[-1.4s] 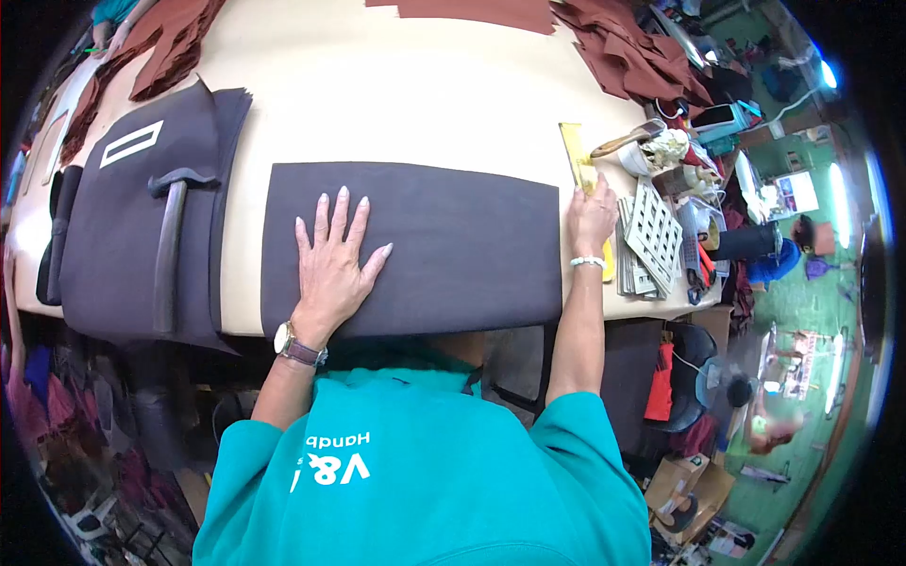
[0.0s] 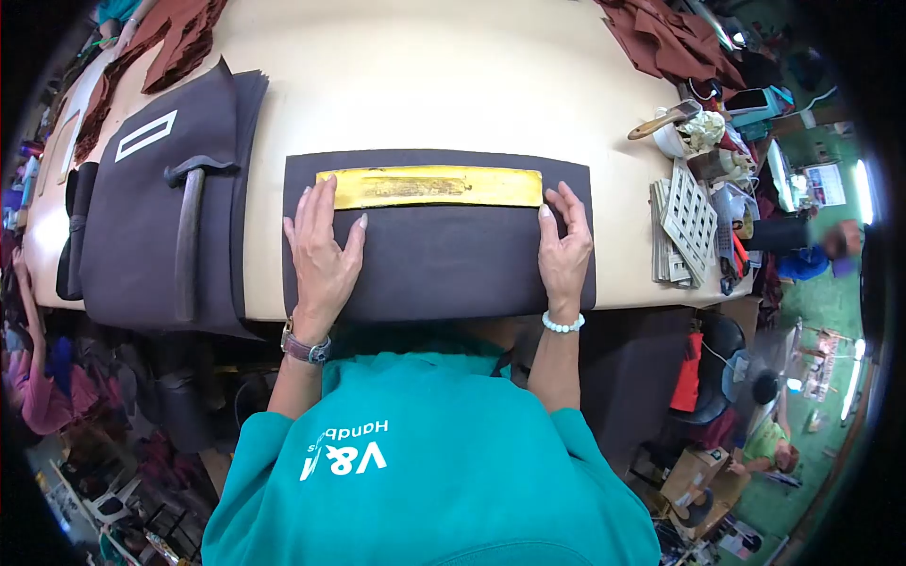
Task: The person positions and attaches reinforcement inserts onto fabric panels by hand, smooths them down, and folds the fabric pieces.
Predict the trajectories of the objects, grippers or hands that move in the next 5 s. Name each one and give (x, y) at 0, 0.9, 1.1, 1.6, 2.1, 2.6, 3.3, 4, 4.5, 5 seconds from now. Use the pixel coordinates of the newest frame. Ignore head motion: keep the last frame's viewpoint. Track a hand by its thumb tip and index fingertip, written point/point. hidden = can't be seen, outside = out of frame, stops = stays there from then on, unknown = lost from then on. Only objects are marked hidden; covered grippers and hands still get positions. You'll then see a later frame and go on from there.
yellow rectangular strip: (430, 185) (432, 185) (436, 182) (436, 176) (435, 175) (441, 175) (440, 174) stops
right hand: (548, 211)/(565, 189) (546, 213)/(560, 189) (547, 213)/(561, 189) (540, 213)/(554, 189) (531, 304)/(527, 290) (464, 307)/(475, 312) (547, 207)/(553, 191) (549, 190)/(563, 171) stops

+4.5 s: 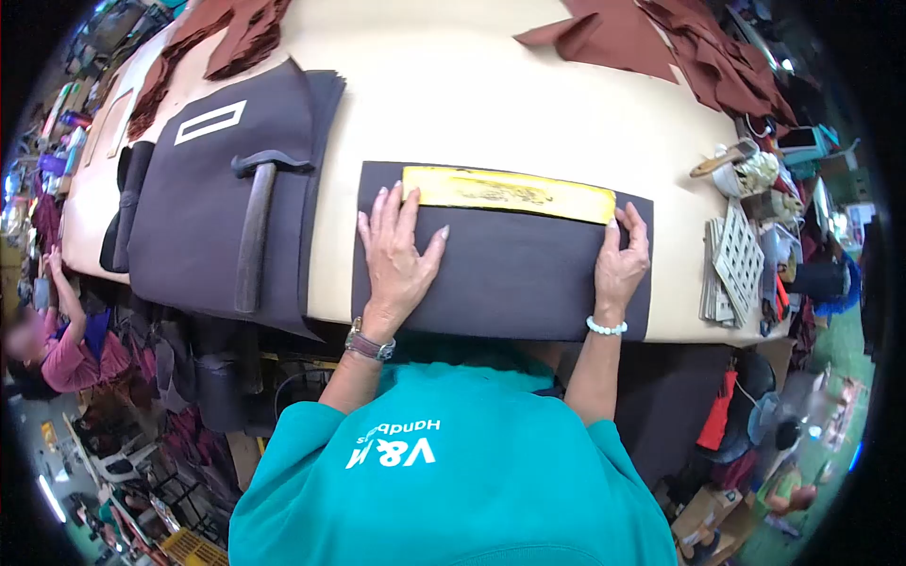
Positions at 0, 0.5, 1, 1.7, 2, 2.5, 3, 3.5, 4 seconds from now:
yellow rectangular strip: (511, 191) (515, 191) (524, 192) (522, 191) (517, 191) (516, 190) (527, 192) stops
left hand: (441, 234)/(414, 191) (438, 234)/(419, 191) (437, 232)/(419, 188) (441, 233)/(420, 190) (441, 232)/(418, 189) (443, 233)/(418, 193) (454, 221)/(448, 184) stops
right hand: (614, 222)/(629, 206) (616, 222)/(630, 208) (598, 242)/(612, 222) (597, 242)/(612, 221) (597, 240)/(610, 219) (596, 241)/(608, 219) (639, 222)/(644, 218) (716, 265)/(724, 254) (713, 264)/(723, 266)

